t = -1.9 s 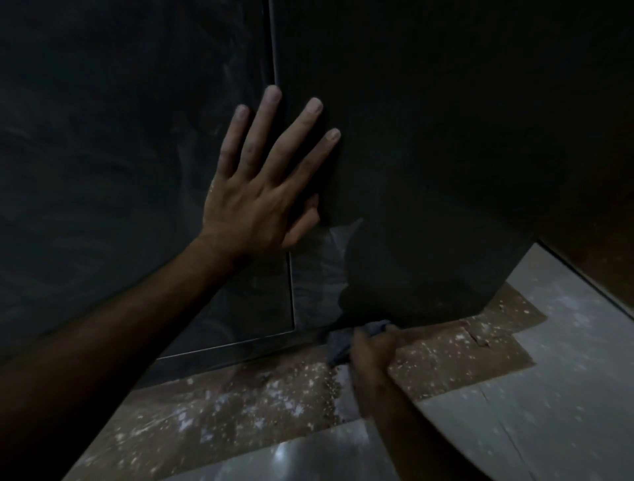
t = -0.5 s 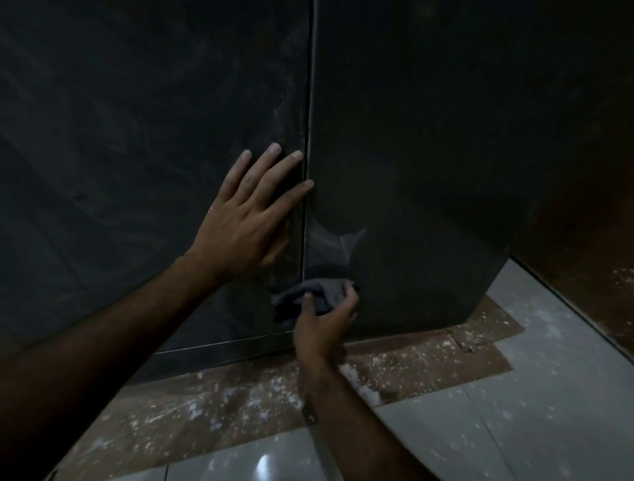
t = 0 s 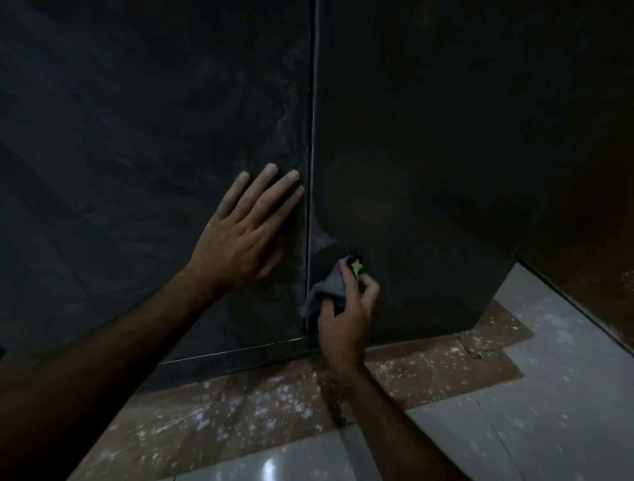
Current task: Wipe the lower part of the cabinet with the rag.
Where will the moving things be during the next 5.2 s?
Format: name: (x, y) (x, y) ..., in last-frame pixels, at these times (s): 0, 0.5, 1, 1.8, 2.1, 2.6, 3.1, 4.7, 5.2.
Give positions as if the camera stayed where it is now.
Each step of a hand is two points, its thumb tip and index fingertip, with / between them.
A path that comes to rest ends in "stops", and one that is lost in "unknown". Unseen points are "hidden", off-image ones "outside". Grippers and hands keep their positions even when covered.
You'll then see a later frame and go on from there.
gray rag with black and green patches: (334, 283) (328, 236) (278, 217) (314, 93) (294, 196) (287, 260) (281, 335) (318, 357) (283, 340)
left hand: (281, 229)/(291, 178) (286, 227)/(285, 175) (240, 186)/(214, 128) (236, 197)/(213, 134) (237, 196)/(214, 132) (232, 202)/(207, 141) stops
right hand: (325, 297)/(340, 260) (320, 260)/(324, 214) (308, 222)/(281, 196) (339, 110)/(334, 66) (318, 208)/(304, 175) (312, 266)/(293, 238) (294, 335)/(282, 322) (327, 360)/(331, 349) unknown

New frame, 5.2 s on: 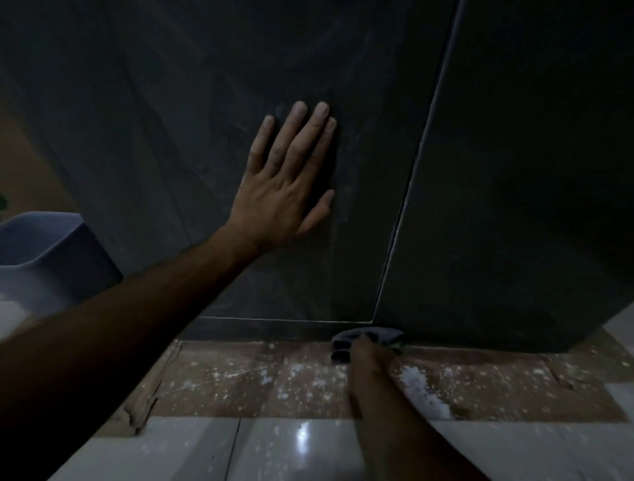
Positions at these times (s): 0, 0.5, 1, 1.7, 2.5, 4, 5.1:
gray rag with black and green patches: (350, 320) (314, 292) (328, 218) (353, 97) outside (226, 76) (223, 222)

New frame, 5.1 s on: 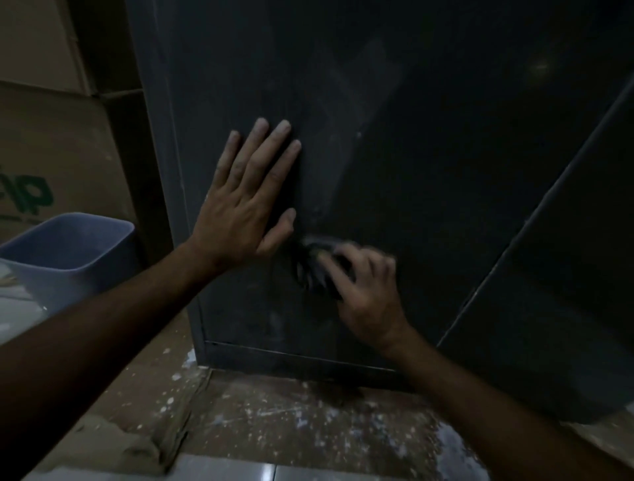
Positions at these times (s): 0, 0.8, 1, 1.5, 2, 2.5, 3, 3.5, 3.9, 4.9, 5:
gray rag with black and green patches: (320, 264) (356, 376) (316, 366) (319, 366) (286, 355) (292, 304) (292, 314) (423, 26) (332, 106) (277, 167) outside
left hand: (295, 199)/(285, 135) (274, 243)/(263, 187) (275, 244)/(264, 188) (275, 244)/(264, 189) (274, 243)/(265, 189) (262, 239)/(268, 193) (250, 220)/(267, 178) (240, 190)/(234, 133) (239, 192)/(234, 133) (201, 163)/(193, 103) (203, 166)/(193, 106)
right hand: (340, 271)/(324, 251) (364, 402)/(361, 368) (309, 381)/(324, 360) (309, 378)/(324, 367) (282, 344)/(295, 347) (283, 313)/(301, 312) (285, 306)/(303, 313) (409, 77)/(442, 49) (349, 147)/(350, 102) (307, 188)/(288, 159) (361, 34)/outside

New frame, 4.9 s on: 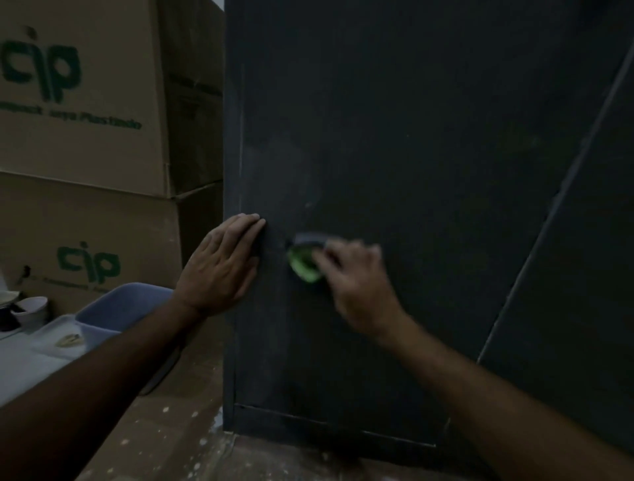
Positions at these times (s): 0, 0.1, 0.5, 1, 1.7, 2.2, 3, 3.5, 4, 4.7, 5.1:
gray rag with black and green patches: (310, 257) (346, 147) (296, 253) (281, 269) (261, 188) (268, 195) (262, 257) (219, 278) (234, 273) (267, 374) (272, 374)
left hand: (256, 254)/(255, 216) (257, 256)/(255, 217) (256, 264)/(252, 222) (257, 264)/(248, 230) (299, 211)/(243, 190) (255, 227)/(263, 185) (267, 284)/(259, 246) (242, 288)/(210, 278) (249, 272)/(216, 263) (282, 374)/(254, 361) (284, 372)/(257, 364)
right hand: (332, 272)/(317, 251) (367, 180)/(361, 150) (320, 264)/(304, 245) (306, 275)/(292, 259) (357, 242)/(347, 211) (367, 272)/(357, 247) (368, 270)/(360, 247) (366, 271)/(358, 257) (363, 272)/(354, 262) (369, 276)/(359, 266) (368, 279)/(358, 269)

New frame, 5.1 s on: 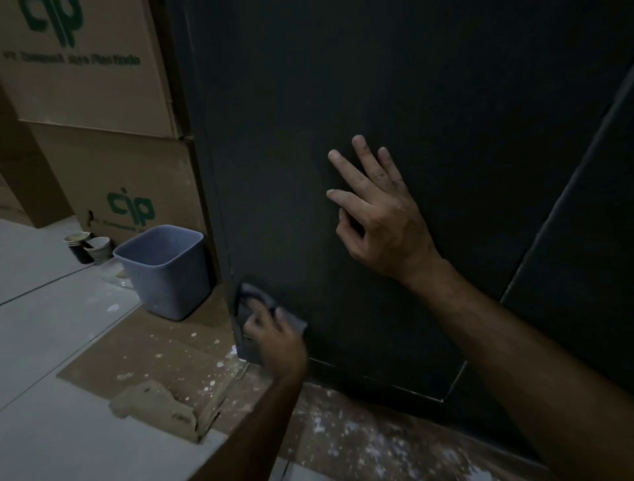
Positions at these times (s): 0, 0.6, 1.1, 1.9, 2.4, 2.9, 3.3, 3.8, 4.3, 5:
gray rag with black and green patches: (266, 309) (237, 330) (290, 370) (240, 350) (294, 345) (324, 368) (296, 374) (259, 366) (332, 376) (290, 195)
left hand: (276, 309)/(252, 299) (238, 330)/(220, 329) (290, 366)/(274, 361) (265, 352)/(239, 342) (312, 366)/(297, 336) (337, 386)/(325, 356) (308, 379)/(289, 366) (276, 363)/(250, 354) (329, 364)/(320, 359) (315, 224)/(306, 191)
right hand: (346, 208)/(336, 197) (359, 307)/(344, 288) (360, 322)/(347, 302) (356, 319)/(347, 307) (353, 318)/(345, 308) (361, 322)/(355, 313) (365, 324)/(360, 318) (364, 325)/(362, 319) (368, 325)/(361, 314) (434, 258)/(431, 248)

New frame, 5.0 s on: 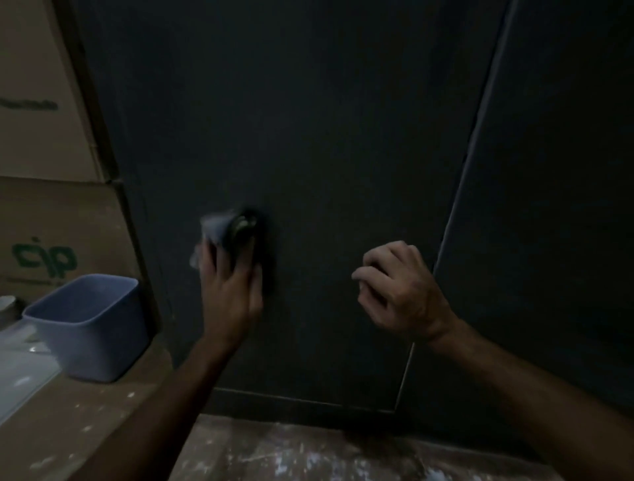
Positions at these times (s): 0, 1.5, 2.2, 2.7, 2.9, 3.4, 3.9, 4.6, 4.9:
gray rag with black and green patches: (229, 235) (451, 107) (427, 60) outside outside outside (275, 21) outside outside
left hand: (255, 261)/(244, 230) (423, 170)/(458, 135) (377, 133)/(429, 94) (418, 47)/outside outside outside outside outside outside
right hand: (363, 281)/(359, 272) (510, 138)/(501, 141) (482, 91)/(477, 87) outside outside outside (296, 71)/(274, 39) outside outside

